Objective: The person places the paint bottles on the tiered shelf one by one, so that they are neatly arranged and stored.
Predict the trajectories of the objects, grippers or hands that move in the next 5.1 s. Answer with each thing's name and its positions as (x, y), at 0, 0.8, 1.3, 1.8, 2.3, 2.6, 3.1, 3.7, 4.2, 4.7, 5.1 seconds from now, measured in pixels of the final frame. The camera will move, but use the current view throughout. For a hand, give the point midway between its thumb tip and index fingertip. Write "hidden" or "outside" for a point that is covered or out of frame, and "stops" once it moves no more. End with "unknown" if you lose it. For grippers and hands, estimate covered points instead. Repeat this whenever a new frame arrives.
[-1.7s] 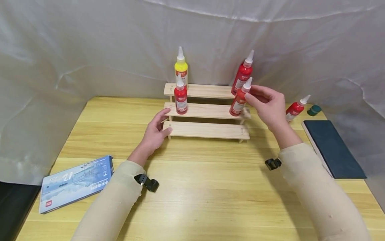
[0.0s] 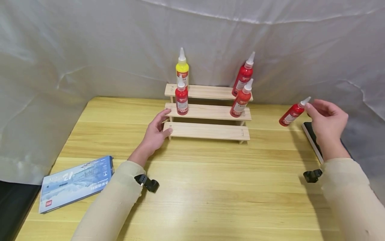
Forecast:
red paint bottle with white nozzle: (293, 114) (290, 114) (290, 115) (289, 117) (284, 120) (280, 122) (270, 126) (247, 128) (227, 126) (214, 124) (210, 123)
right hand: (311, 103) (297, 106) (297, 106) (300, 108) (294, 111) (289, 115) (280, 118) (255, 118) (232, 117) (218, 115) (213, 114)

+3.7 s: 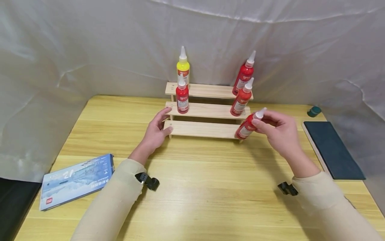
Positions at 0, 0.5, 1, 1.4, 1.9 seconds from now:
red paint bottle with white nozzle: (248, 126) (228, 124) (215, 122) (211, 122) (211, 121)
right hand: (255, 117) (232, 116) (218, 114) (214, 113) (213, 113)

